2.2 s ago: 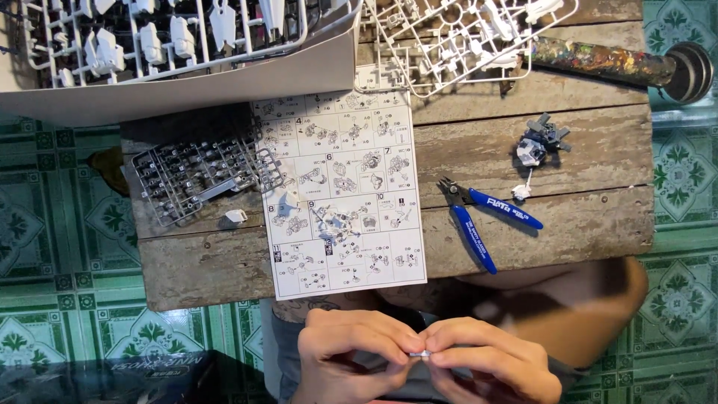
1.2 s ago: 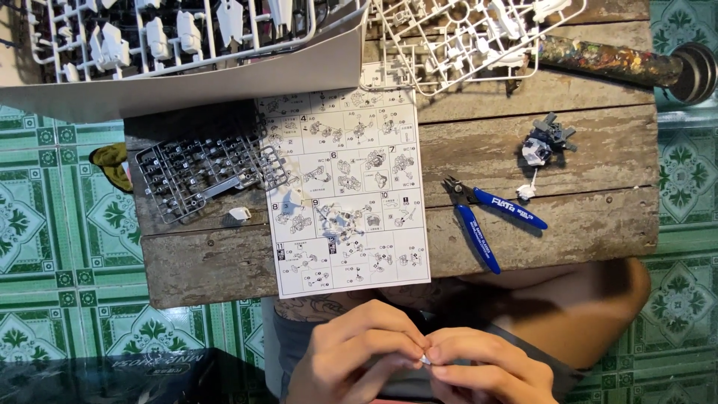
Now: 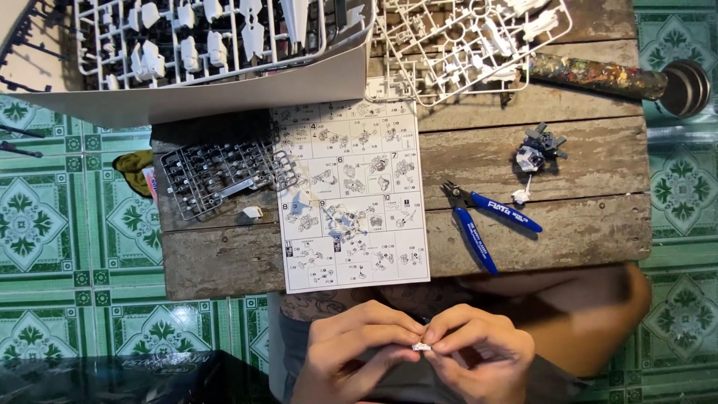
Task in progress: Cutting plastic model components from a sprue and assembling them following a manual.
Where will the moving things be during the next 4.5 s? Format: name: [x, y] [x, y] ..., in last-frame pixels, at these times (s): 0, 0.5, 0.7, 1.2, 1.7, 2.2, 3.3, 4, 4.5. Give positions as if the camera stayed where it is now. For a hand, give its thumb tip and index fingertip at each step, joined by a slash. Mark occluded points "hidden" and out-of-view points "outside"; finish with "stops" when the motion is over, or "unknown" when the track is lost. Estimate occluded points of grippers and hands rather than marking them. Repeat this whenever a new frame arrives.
blue-handled nippers: [477, 217] [477, 217] [477, 217] [477, 217] [477, 217] [477, 217] [585, 355] [614, 357] [602, 353]
small oblong white model part: [422, 347] [418, 361] [405, 347] [428, 251] [445, 175] stops
small white part with sprue stub: hidden hidden hidden hidden hidden [336, 243] [555, 344] [593, 359] [585, 355]
left hand: [416, 350]/[419, 338] [416, 363]/[420, 354] [404, 352]/[405, 344] [335, 298]/[336, 289] [335, 254]/[330, 237] [339, 254]/[327, 244] [559, 348]/[558, 353] [603, 360]/[593, 374] [598, 359]/[584, 371]
right hand: [425, 353]/[434, 350] [419, 365]/[427, 363] [409, 349]/[411, 346] [444, 277]/[440, 273] [453, 182]/[455, 171] [416, 226]/[418, 198] [565, 360]/[559, 309] [582, 364]/[576, 307] [568, 354]/[567, 308]

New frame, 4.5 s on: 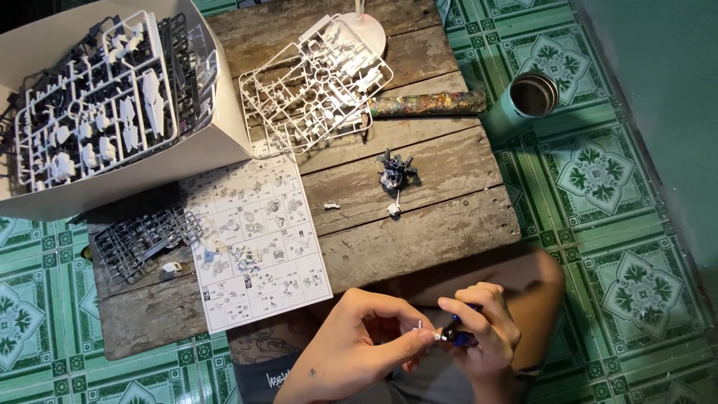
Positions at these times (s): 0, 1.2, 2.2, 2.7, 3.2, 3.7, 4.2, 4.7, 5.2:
blue-handled nippers: [460, 331] [450, 328] [440, 332] [446, 332] [562, 310] [426, 316] [385, 325] [394, 329] [399, 326]
small white part with sprue stub: [432, 333] [421, 325] [423, 330] [432, 327] [405, 312] [366, 311] [374, 323] [383, 332] [388, 328]
left hand: [438, 334]/[435, 348] [417, 320]/[408, 328] [420, 323]/[415, 336] [430, 318]/[424, 335] [404, 311]/[395, 317] [364, 316]/[379, 302] [368, 331]/[370, 313] [382, 338]/[378, 329] [388, 336]/[383, 327]
right hand: [442, 339]/[444, 299] [437, 338]/[435, 295] [425, 338]/[428, 303] [429, 338]/[436, 302] [601, 280]/[574, 239] [439, 335]/[414, 286] [395, 338]/[388, 286] [395, 344]/[392, 293] [399, 340]/[398, 292]

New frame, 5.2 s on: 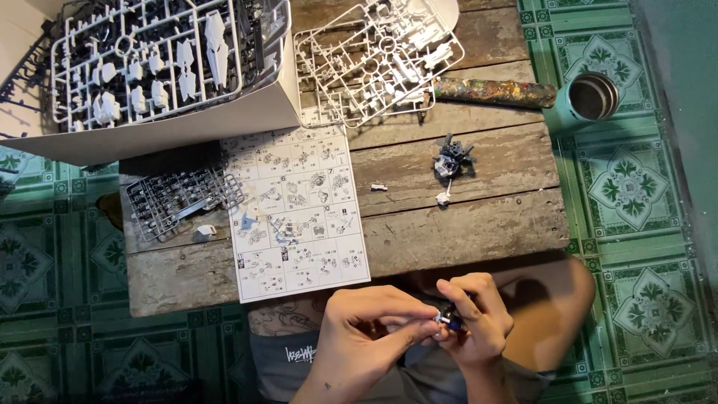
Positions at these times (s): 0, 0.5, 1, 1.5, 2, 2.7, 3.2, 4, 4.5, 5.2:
blue-handled nippers: [453, 318] [454, 332] [455, 348] [527, 326] [489, 319] [429, 306] [377, 303] [388, 315] [401, 327] [414, 328]
small white part with sprue stub: [441, 318] [441, 317] [404, 304] [375, 295] [281, 244] hidden hidden hidden hidden hidden
small angular white model part: hidden hidden hidden hidden hidden hidden [328, 313] [357, 315] [376, 324] [391, 329]
left hand: [441, 326]/[436, 316] [444, 322]/[443, 315] [428, 326]/[434, 330] [373, 300]/[376, 290] [278, 253]/[281, 242] [291, 267]/[294, 249] [324, 312]/[319, 302] [359, 322]/[355, 316] [374, 327]/[374, 327] [392, 337]/[391, 337]
right hand: [443, 331]/[441, 282] [491, 312]/[475, 292] [438, 330]/[424, 322] [556, 339]/[495, 311] [638, 303]/[647, 298] [414, 301]/[410, 268] [362, 311]/[358, 272] [380, 327]/[363, 283] [394, 340]/[377, 288] [393, 345]/[392, 297]

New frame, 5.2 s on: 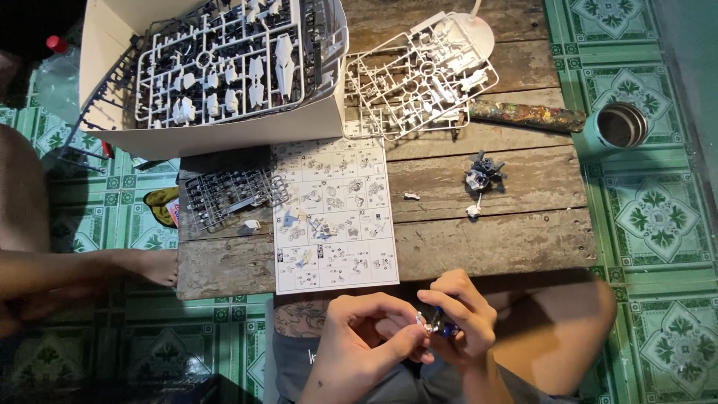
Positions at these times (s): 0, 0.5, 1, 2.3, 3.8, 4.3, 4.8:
blue-handled nippers: [443, 324] [444, 325] [666, 324] [419, 283] [425, 288] [665, 326] [488, 308]
small angular white model part: [423, 321] [428, 322] [420, 308] [395, 283] stops
left hand: [424, 328]/[423, 329] [427, 328]/[430, 329] [421, 312]/[423, 311] [391, 285]/[394, 277] [399, 293]/[399, 287] [404, 288]/[389, 292] [396, 283]/[400, 276]
right hand: [423, 338]/[423, 294] [427, 340]/[425, 295] [687, 336]/[689, 304] [407, 285]/[398, 246] [406, 286]/[402, 252] [683, 333]/[689, 300] [488, 325]/[472, 279]

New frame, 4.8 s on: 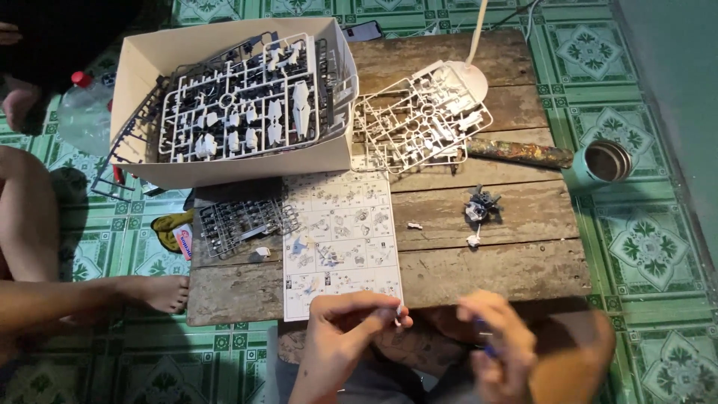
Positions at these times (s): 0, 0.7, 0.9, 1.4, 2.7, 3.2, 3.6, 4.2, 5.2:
blue-handled nippers: [485, 334] [426, 331] [427, 332] [427, 332] [541, 331] [425, 355] [428, 350] [419, 314] [427, 270]
small angular white model part: [399, 312] [397, 324] [401, 329] [404, 334] [331, 267] hidden hidden hidden hidden
small white plastic piece: hidden hidden hidden hidden hidden hidden hidden [386, 302] [379, 267]
left hand: [396, 310]/[400, 303] [398, 330]/[387, 328] [400, 331]/[395, 332] [402, 336]/[397, 335] [332, 275]/[332, 266] [346, 277]/[335, 254] [339, 267]/[335, 256] [378, 299]/[388, 291] [377, 254]/[382, 248]
right hand: [484, 352]/[469, 307] [419, 345]/[404, 296] [422, 346]/[405, 296] [417, 347]/[405, 298] [538, 335]/[521, 330] [413, 362]/[408, 349] [418, 358]/[406, 329] [405, 313]/[404, 277] [418, 268]/[411, 246]

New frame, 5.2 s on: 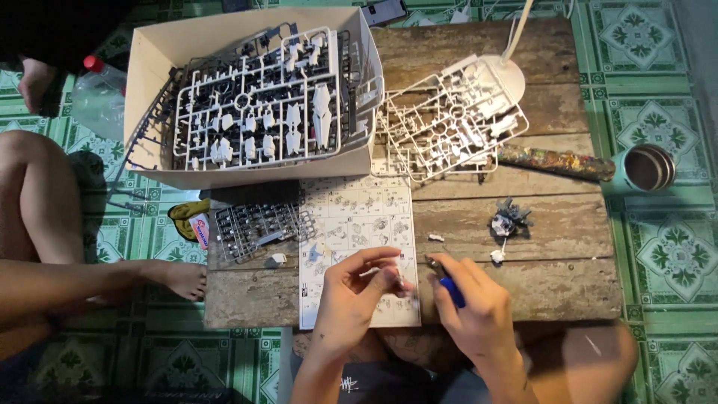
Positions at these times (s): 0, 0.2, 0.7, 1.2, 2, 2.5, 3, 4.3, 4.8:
blue-handled nippers: [448, 284] [450, 280] [440, 285] [445, 289] outside [474, 322] [468, 315] [540, 321] [509, 313]
small white plastic piece: [398, 281] [390, 264] [410, 269] [418, 275] [457, 292] [441, 306] [443, 301] [326, 249] hidden
left hand: [397, 268]/[401, 260] [388, 260]/[393, 256] [406, 266]/[408, 265] [417, 271]/[417, 272] [453, 291]/[439, 306] [437, 296]/[446, 294] [439, 290]/[449, 289] [327, 258]/[325, 239] [332, 263]/[325, 238]
right hand: [438, 281]/[432, 258] [433, 276]/[434, 251] [423, 283]/[422, 247] [428, 287]/[430, 254] outside [457, 315]/[460, 276] [449, 295]/[461, 276] [525, 319]/[521, 290] [499, 314]/[490, 281]

